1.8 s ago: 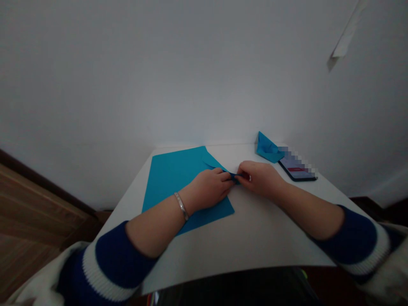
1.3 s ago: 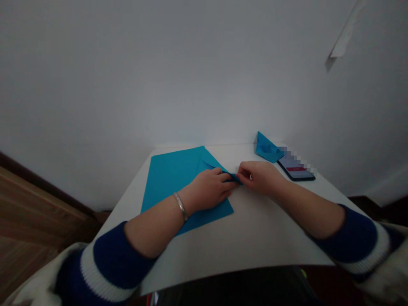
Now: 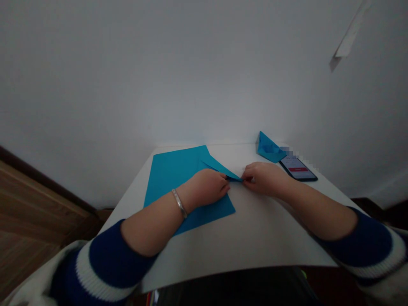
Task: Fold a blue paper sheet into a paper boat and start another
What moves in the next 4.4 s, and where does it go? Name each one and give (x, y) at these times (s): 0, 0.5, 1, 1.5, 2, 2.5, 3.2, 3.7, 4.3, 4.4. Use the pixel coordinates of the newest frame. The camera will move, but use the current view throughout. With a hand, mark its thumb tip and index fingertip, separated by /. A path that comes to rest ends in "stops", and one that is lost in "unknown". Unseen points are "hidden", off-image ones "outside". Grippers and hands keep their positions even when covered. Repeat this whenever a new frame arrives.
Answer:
folded blue paper: (221, 170) (220, 170) (219, 169) (222, 171) (223, 175) (223, 178) (217, 168) (229, 168) stops
left hand: (230, 188)/(225, 189) (227, 186)/(224, 185) (225, 186)/(228, 184) (224, 182)/(223, 183) (221, 180)/(225, 168) (224, 184)/(228, 170) (228, 173)/(226, 175) (223, 183)/(229, 183) (228, 193)/(232, 183) (228, 194)/(233, 182)
right hand: (246, 181)/(243, 183) (245, 182)/(243, 184) (241, 183)/(238, 185) (234, 183)/(235, 177) (232, 184)/(230, 176) (231, 184)/(228, 177) (239, 178)/(236, 177) (237, 188)/(234, 190) (234, 190)/(235, 190) (233, 190)/(235, 189)

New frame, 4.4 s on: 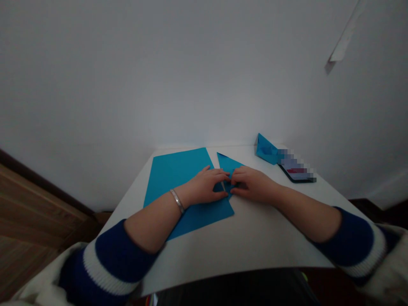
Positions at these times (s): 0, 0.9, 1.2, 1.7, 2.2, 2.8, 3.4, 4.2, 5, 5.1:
left hand: (227, 195)/(232, 183) (230, 195)/(231, 178) (229, 196)/(230, 178) (228, 196)/(230, 178) (227, 193)/(230, 178) (231, 193)/(229, 180) (230, 193)/(229, 179) (227, 191)/(230, 179) (226, 180)/(226, 162) (227, 178)/(228, 160)
right hand: (232, 191)/(234, 190) (230, 190)/(232, 184) (232, 187)/(234, 182) (235, 185)/(236, 181) (235, 186)/(232, 186) (233, 184)/(233, 185) (233, 183)/(237, 182) (238, 177)/(241, 178) (235, 176)/(234, 164) (234, 173)/(233, 160)

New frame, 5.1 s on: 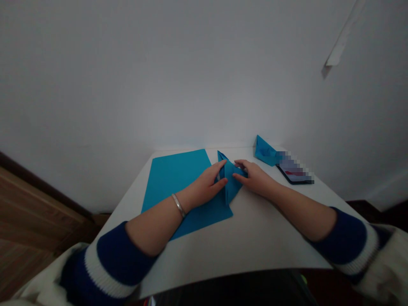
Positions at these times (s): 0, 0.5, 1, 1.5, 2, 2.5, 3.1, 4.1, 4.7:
left hand: (227, 180)/(228, 162) (231, 189)/(244, 165) (229, 185)/(226, 159) (232, 185)/(226, 157) (224, 178)/(229, 159) (219, 175)/(230, 168) (212, 180)/(220, 170) (210, 179)/(215, 176) (210, 181)/(215, 179)
right hand: (234, 175)/(233, 162) (232, 174)/(237, 147) (232, 177)/(229, 159) (232, 177)/(225, 160) (234, 174)/(229, 168) (239, 178)/(232, 174) (250, 177)/(247, 176) (247, 178)/(238, 178) (249, 178)/(239, 178)

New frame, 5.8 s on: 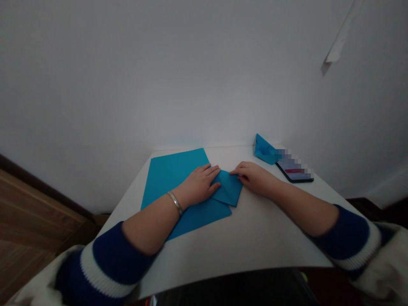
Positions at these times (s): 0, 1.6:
flat blue paper sheet: (178, 183) (188, 207)
left hand: (221, 184)/(221, 170) (209, 201)/(216, 181)
right hand: (239, 176)/(229, 176) (246, 183)/(242, 184)

